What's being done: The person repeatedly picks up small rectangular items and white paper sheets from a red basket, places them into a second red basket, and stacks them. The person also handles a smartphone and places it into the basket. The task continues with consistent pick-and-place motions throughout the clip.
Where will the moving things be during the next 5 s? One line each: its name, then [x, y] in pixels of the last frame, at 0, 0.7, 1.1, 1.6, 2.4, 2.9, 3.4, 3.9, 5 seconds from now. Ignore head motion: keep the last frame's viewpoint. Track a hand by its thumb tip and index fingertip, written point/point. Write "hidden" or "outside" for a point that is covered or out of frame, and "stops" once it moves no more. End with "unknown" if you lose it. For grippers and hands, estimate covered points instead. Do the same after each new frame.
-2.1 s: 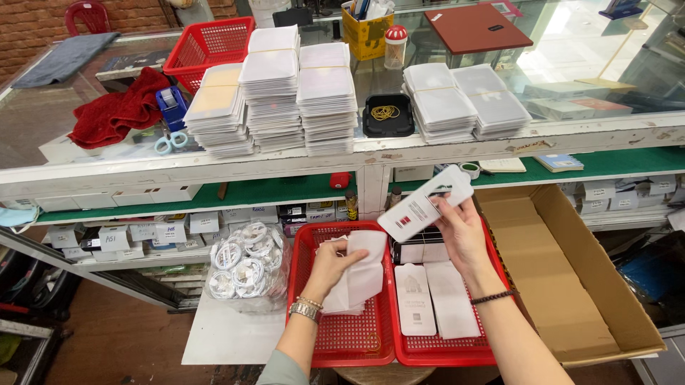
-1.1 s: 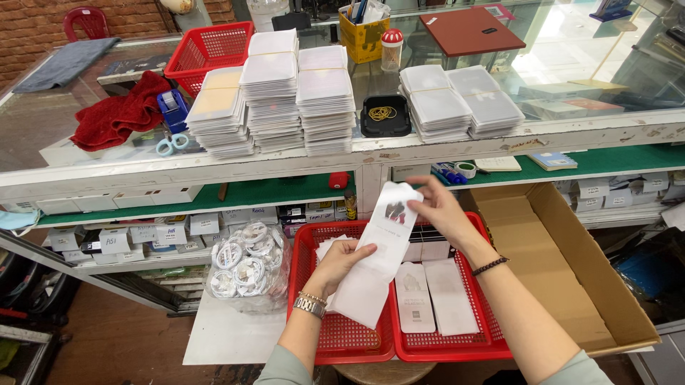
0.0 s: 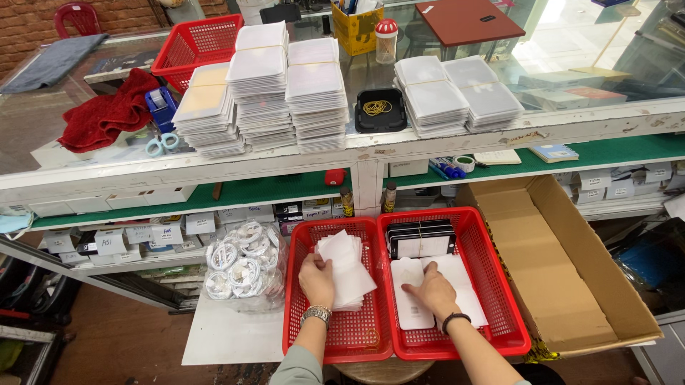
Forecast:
white printed screen protector: [410, 293] [425, 200] [411, 197] [391, 224] hidden hidden hidden hidden hidden
white paper sleeve: [348, 273] [362, 270] [367, 269] [367, 282] [458, 285] [456, 293] stops
white printed screen protector: hidden [413, 299] [413, 299] [413, 299] [413, 299] [413, 299] [433, 260] [415, 186] [416, 180]
white paper sleeve: hidden hidden hidden hidden [342, 272] [342, 272] [333, 261] [369, 258] [369, 258]
left hand: [333, 255]/[321, 252] [367, 245]/[368, 243] [372, 246]/[376, 243] [377, 249]/[381, 251] [341, 245]/[308, 232] [335, 258]/[318, 250] [322, 242]/[317, 237] [367, 245]/[366, 248] [363, 243]/[366, 243]
right hand: [395, 285]/[426, 265] [433, 204]/[439, 189] [421, 201]/[426, 182] [407, 202]/[411, 179] [458, 252]/[445, 241] [395, 291]/[427, 259] [426, 244]/[433, 231] [431, 183]/[432, 174] [432, 179]/[435, 169]

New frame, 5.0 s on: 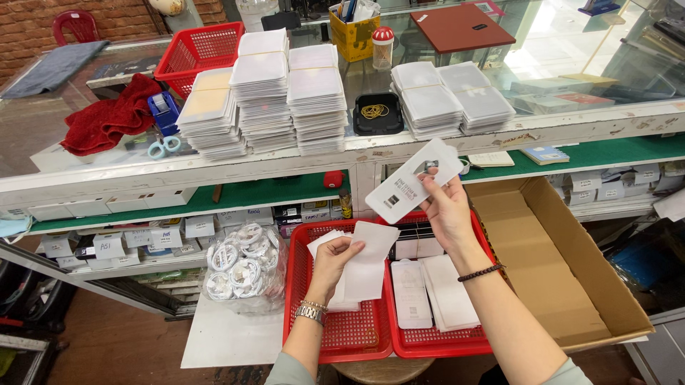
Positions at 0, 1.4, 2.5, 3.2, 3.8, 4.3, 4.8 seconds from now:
white printed screen protector: [413, 181] [398, 217] hidden hidden hidden hidden hidden
white paper sleeve: [367, 260] [376, 277] [446, 294] [452, 295] stops
white printed screen protector: [411, 294] [411, 294] [411, 294] [422, 285] [402, 189] [396, 203] [389, 218]
white paper sleeve: hidden hidden [335, 262] [337, 250] [374, 264] [373, 275] [372, 272]
left hand: [361, 245]/[364, 245] [376, 248]/[382, 252] [334, 261]/[304, 249] [326, 240]/[326, 241] [380, 259]/[376, 255] [368, 245]/[375, 247] [371, 239]/[377, 239]
right hand: [429, 181]/[431, 172] [408, 201]/[416, 175] [437, 264]/[433, 246] [409, 276]/[416, 267] [412, 192]/[412, 187] [406, 203]/[407, 196] [406, 189]/[409, 167]

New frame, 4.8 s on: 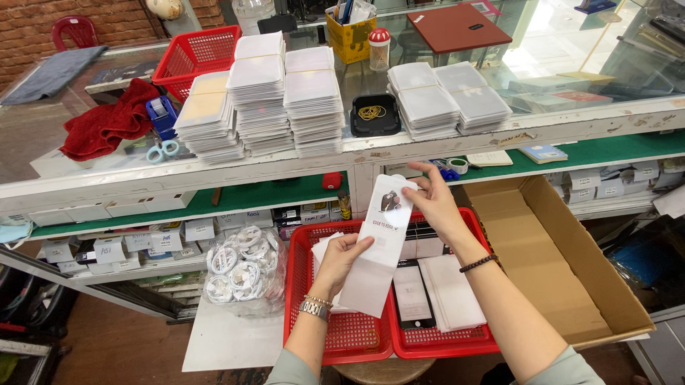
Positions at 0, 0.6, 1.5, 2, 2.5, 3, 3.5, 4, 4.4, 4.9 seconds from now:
white paper sleeve: [371, 273] [456, 283] [456, 290] stops
bundle of black-framed screen protectors: [424, 243] [424, 243] [416, 243] [405, 234] [387, 250] [383, 259] [391, 250] [394, 252] [403, 246] [403, 242]
white printed screen protector: hidden hidden hidden hidden hidden hidden hidden [353, 229] [363, 233] [375, 238]
left hand: [370, 240]/[376, 240] [341, 250]/[321, 243] [366, 247]/[361, 238] [392, 241]/[378, 223] [385, 258]/[399, 259] [369, 241]/[401, 256] [379, 238]/[386, 236] [369, 236]/[368, 238] [364, 231]/[373, 230] [371, 235]/[374, 228]
right hand: [404, 190]/[408, 167] [454, 255]/[441, 238] [423, 259]/[418, 248] [415, 233]/[412, 226] [388, 251]/[393, 248] [432, 202]/[419, 207] [394, 248]/[386, 241] [397, 249]/[389, 241] [405, 243]/[398, 237] [405, 239]/[400, 231]

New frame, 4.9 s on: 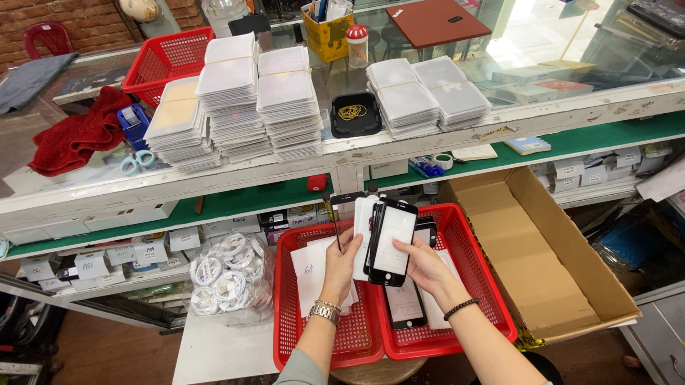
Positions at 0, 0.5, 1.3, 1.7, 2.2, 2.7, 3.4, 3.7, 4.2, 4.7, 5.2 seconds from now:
bundle of black-framed screen protectors: [391, 242] [395, 236] [412, 243] [399, 290] stops
white printed screen protector: [364, 237] [363, 231] [371, 238] [368, 245] [368, 251] [368, 244] [404, 262] [405, 291] [404, 215] [392, 203] hidden
white paper sleeve marked 6+: [311, 277] [311, 277] [311, 277] [311, 277] [311, 277] [311, 277] [311, 277] [319, 277] [334, 269] [358, 261] [376, 264]
left hand: [360, 235]/[363, 227] [369, 230]/[374, 227] [360, 232]/[378, 230] [359, 239]/[365, 236] [358, 243]/[359, 237] [358, 241]/[361, 235] [340, 245]/[330, 235] [319, 265]/[284, 258] [336, 243]/[337, 244] [359, 245]/[364, 246] [375, 229]/[379, 229]
right hand: [394, 237]/[389, 229] [398, 230]/[391, 225] [411, 235]/[408, 229] [393, 287]/[414, 257] [414, 243]/[407, 247] [399, 240]/[398, 239] [399, 249]/[402, 238] [402, 277]/[414, 258] [411, 208]/[416, 196] [405, 200]/[409, 182] [385, 230]/[381, 209]

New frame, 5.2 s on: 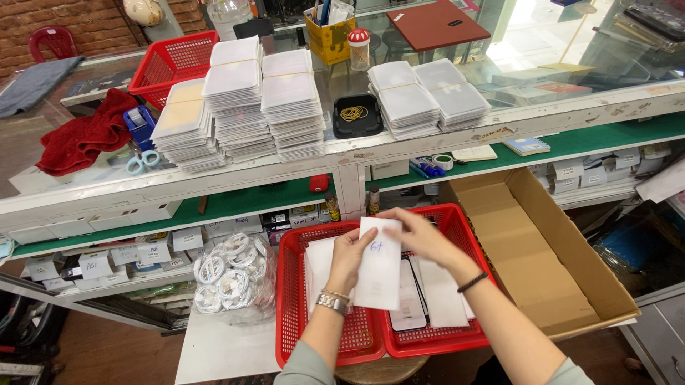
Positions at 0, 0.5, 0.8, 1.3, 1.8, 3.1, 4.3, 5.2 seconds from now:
white paper sleeve marked 6+: [378, 263] [437, 289] [444, 288] [444, 288] [444, 288] hidden hidden hidden
white printed screen protector: [407, 296] [407, 296] [402, 292] [412, 220] [399, 199] hidden hidden hidden
white paper sleeve: hidden [334, 274] [332, 275] [344, 270] [362, 270] hidden hidden hidden
left hand: [376, 229]/[380, 230] [333, 264]/[303, 256] [326, 271]/[305, 257] [341, 244]/[343, 247] [366, 249]/[368, 246] [399, 258]/[393, 251] [392, 275]/[392, 242] [387, 272]/[391, 239]
right hand: [386, 230]/[382, 209] [431, 256]/[426, 241] [386, 283]/[415, 260] [417, 216]/[422, 203] [411, 200]/[417, 190] [415, 254]/[406, 226] [414, 257]/[409, 237] [414, 255]/[406, 233]

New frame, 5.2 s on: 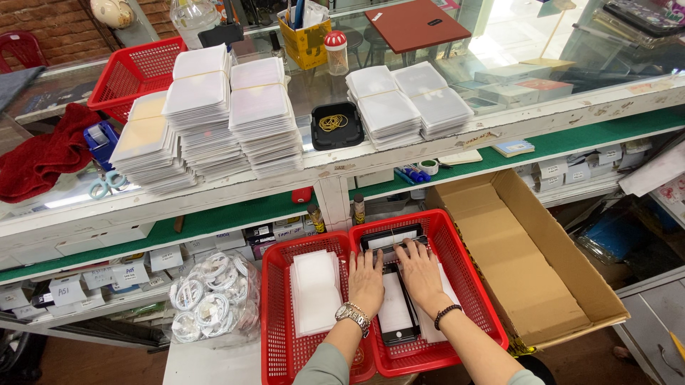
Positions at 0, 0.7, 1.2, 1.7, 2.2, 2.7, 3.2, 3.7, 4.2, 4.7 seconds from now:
stack of filled white sleeves: [436, 303] [429, 300] [427, 300] [426, 299] [426, 265] [431, 267] [377, 254] [334, 245] [333, 267] [344, 273]
left hand: [376, 280]/[380, 245] [410, 316]/[407, 292] [408, 316]/[406, 287] [408, 315]/[405, 288] [416, 268]/[410, 242] [425, 268]/[414, 242] [369, 227]/[389, 222] [342, 239]/[339, 227] [324, 256]/[335, 253] [338, 258]/[357, 257]
right hand: [403, 261]/[394, 239] [406, 292]/[430, 251] [405, 277]/[442, 263] [408, 275]/[439, 262] [422, 261]/[426, 237] [424, 268]/[436, 246] [384, 247]/[375, 239] [354, 246]/[341, 243] [381, 269]/[380, 259] [358, 242]/[360, 241]

